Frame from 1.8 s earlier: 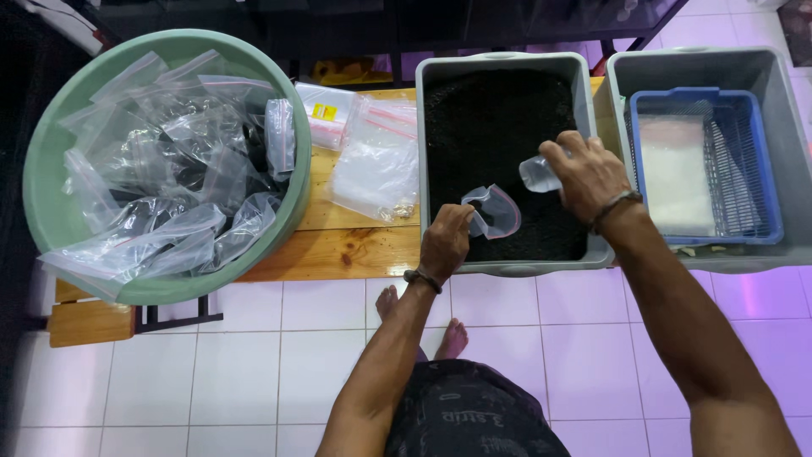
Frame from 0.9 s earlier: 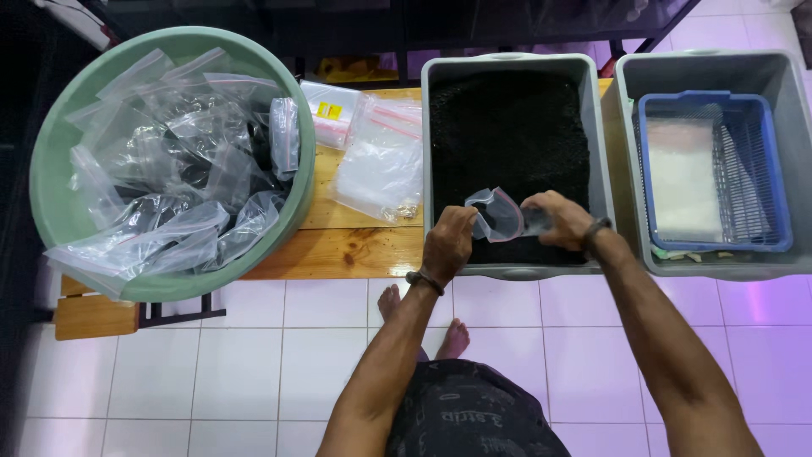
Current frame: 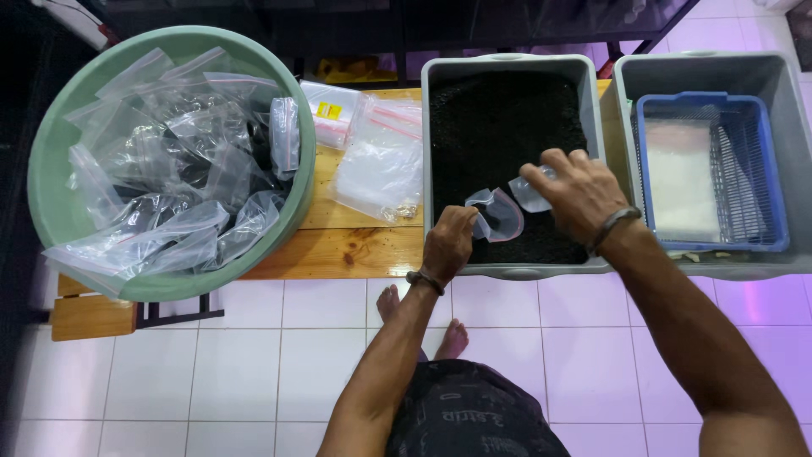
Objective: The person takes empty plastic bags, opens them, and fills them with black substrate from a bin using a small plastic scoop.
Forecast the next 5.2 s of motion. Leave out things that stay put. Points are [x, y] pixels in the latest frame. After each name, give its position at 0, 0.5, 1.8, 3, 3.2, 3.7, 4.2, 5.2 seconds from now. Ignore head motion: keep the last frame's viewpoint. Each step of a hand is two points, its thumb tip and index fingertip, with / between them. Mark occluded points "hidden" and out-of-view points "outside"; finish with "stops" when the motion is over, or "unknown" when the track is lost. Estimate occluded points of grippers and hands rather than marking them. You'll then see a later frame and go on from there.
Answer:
small clear plastic scoop: [532, 190] [535, 193] [513, 203] [539, 217] [557, 198] [513, 204] [550, 180] [559, 203]
right hand: [559, 199]/[525, 170] [545, 184]/[531, 172] [538, 211]/[495, 189] [537, 236]/[526, 203] [551, 226]/[550, 177] [536, 213]/[500, 186] [564, 194]/[545, 161] [559, 231]/[556, 184]

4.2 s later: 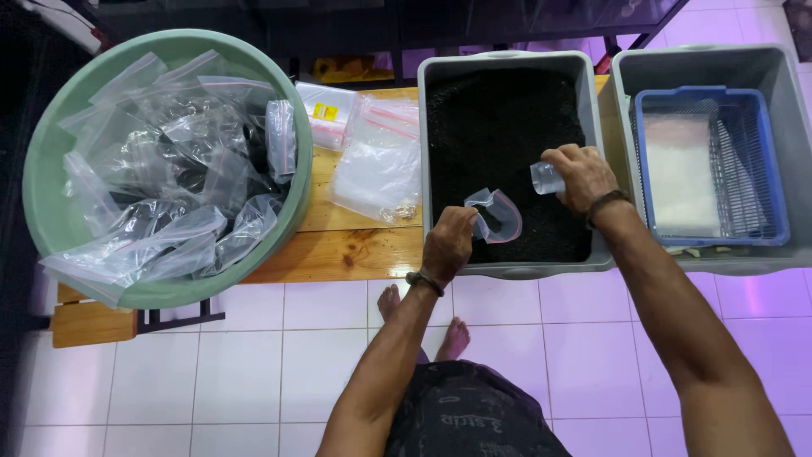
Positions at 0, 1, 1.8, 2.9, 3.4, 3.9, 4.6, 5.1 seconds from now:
small clear plastic scoop: [548, 178] [558, 201] [532, 186] [483, 177] [536, 164] [493, 185] [498, 241] [541, 204]
clear zip bag with red seal: [495, 217] [494, 217] [499, 212] [478, 219] [478, 204] [480, 210] [470, 204] [477, 204]
left hand: [473, 218]/[479, 212] [473, 218]/[479, 213] [478, 197]/[481, 196] [473, 187]/[474, 193] [472, 173]/[472, 175] [475, 169]/[476, 169] [459, 170]/[460, 171] [464, 170]/[466, 172]
right hand: [562, 191]/[543, 159] [558, 230]/[555, 182] [546, 208]/[528, 161] [481, 198]/[487, 170] [525, 195]/[549, 144] [512, 198]/[480, 168] [503, 246]/[496, 221] [533, 232]/[535, 185]

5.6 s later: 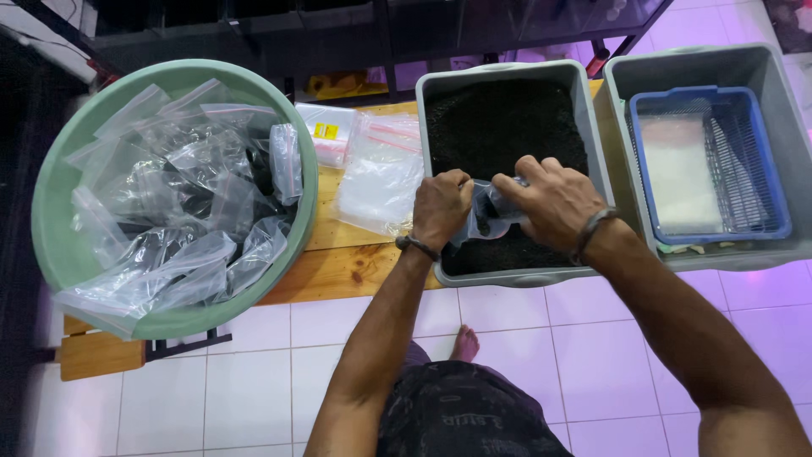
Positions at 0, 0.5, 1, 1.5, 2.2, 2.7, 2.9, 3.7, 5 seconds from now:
small clear plastic scoop: [509, 201] [549, 193] [492, 254] [560, 199] [512, 195] [523, 213] [495, 250] [529, 198] [499, 251]
right hand: [527, 217]/[494, 178] [567, 210]/[556, 170] [495, 251]/[492, 231] [551, 232]/[550, 180] [537, 210]/[502, 173] [541, 226]/[529, 200] [514, 248]/[500, 230] [538, 227]/[526, 172] [505, 254]/[494, 231]

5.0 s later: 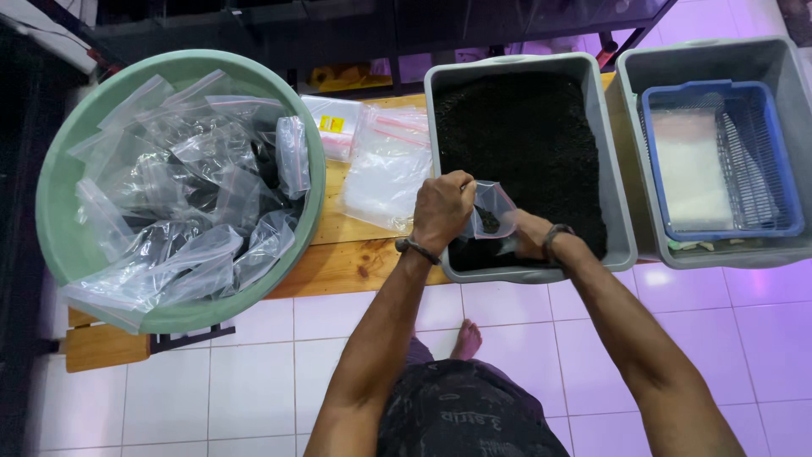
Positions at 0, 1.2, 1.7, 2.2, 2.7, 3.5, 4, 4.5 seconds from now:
small clear plastic scoop: [506, 246] [559, 210] [518, 234] stops
clear zip bag with red seal: [490, 211] [494, 212] [495, 208] [504, 212] [514, 190] [514, 200] [517, 191] [449, 189]
left hand: [476, 184]/[478, 183] [476, 181]/[478, 181] [475, 186]/[474, 188] [497, 183]/[500, 184] [481, 147]/[483, 155] [492, 187]/[495, 181] [492, 162]/[498, 162] [416, 161]/[418, 161]
right hand: [511, 249]/[500, 226] [552, 234]/[560, 181] [478, 236]/[481, 233] [480, 238]/[478, 244] [559, 190]/[559, 192] [544, 194]/[552, 177] [569, 169]/[566, 166] [486, 168]/[482, 166]

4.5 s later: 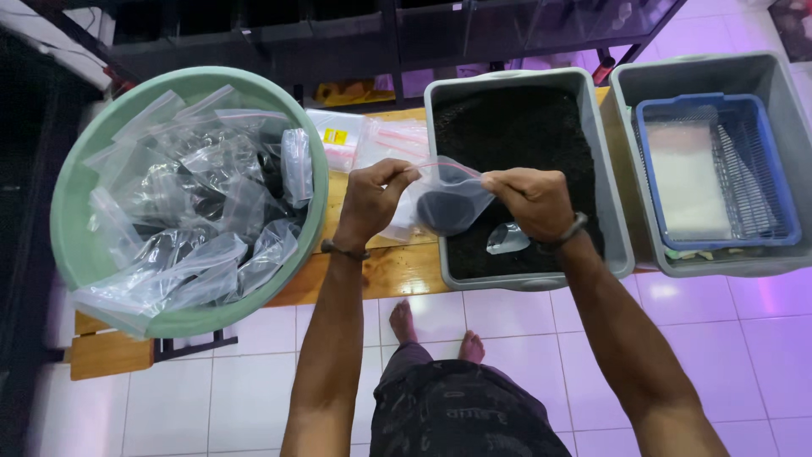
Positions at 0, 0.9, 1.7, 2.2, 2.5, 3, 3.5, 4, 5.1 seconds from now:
clear zip bag with red seal: [449, 198] [520, 201] [522, 201] [520, 199] [522, 201] [519, 201] [519, 197] [526, 198] [533, 184]
left hand: [418, 171]/[419, 171] [496, 179]/[499, 180] [519, 179]/[521, 171] [517, 171]/[524, 167] [524, 175]/[529, 165] [516, 173]/[520, 171] [518, 186]/[509, 151] [522, 176]/[524, 173] [512, 167]/[515, 166]
right hand: [485, 177]/[481, 176] [558, 181]/[560, 177] [540, 177]/[538, 170] [537, 178]/[536, 172] [533, 176]/[531, 169] [532, 175]/[530, 172] [535, 173]/[534, 169] [566, 177]/[565, 178] [560, 173]/[557, 174]

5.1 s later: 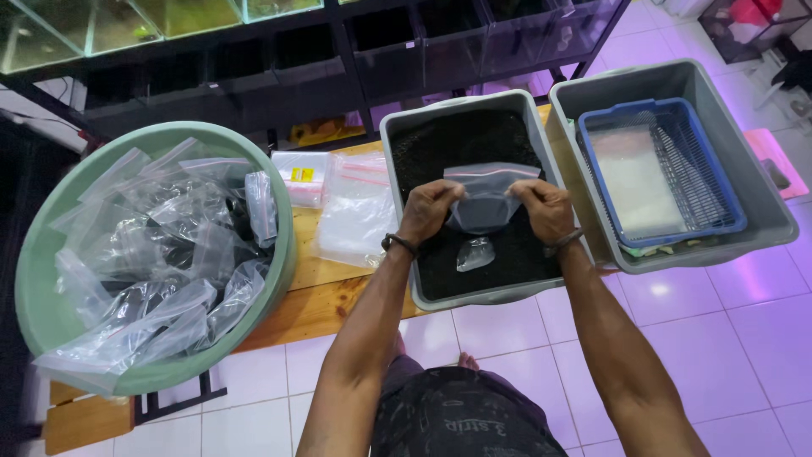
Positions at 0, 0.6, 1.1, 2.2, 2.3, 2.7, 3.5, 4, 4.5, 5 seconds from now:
clear zip bag with red seal: [486, 199] [448, 166] [334, 181] [241, 229] [245, 226] [248, 234] [246, 233] [243, 235] [254, 245] [234, 254]
left hand: [465, 185]/[468, 184] [413, 155]/[417, 157] [268, 182]/[277, 185] [188, 264]/[200, 265] [194, 264]/[206, 263] [202, 267]/[210, 273] [191, 263]/[198, 276] [198, 263]/[194, 278] [216, 265]/[214, 270] [256, 197]/[250, 186]
right hand: [509, 186]/[506, 187] [470, 139]/[469, 147] [332, 143]/[339, 157] [210, 215]/[228, 217] [215, 210]/[233, 212] [229, 220]/[248, 216] [225, 214]/[243, 213] [219, 222]/[232, 217] [267, 253]/[267, 240] [298, 183]/[289, 174]

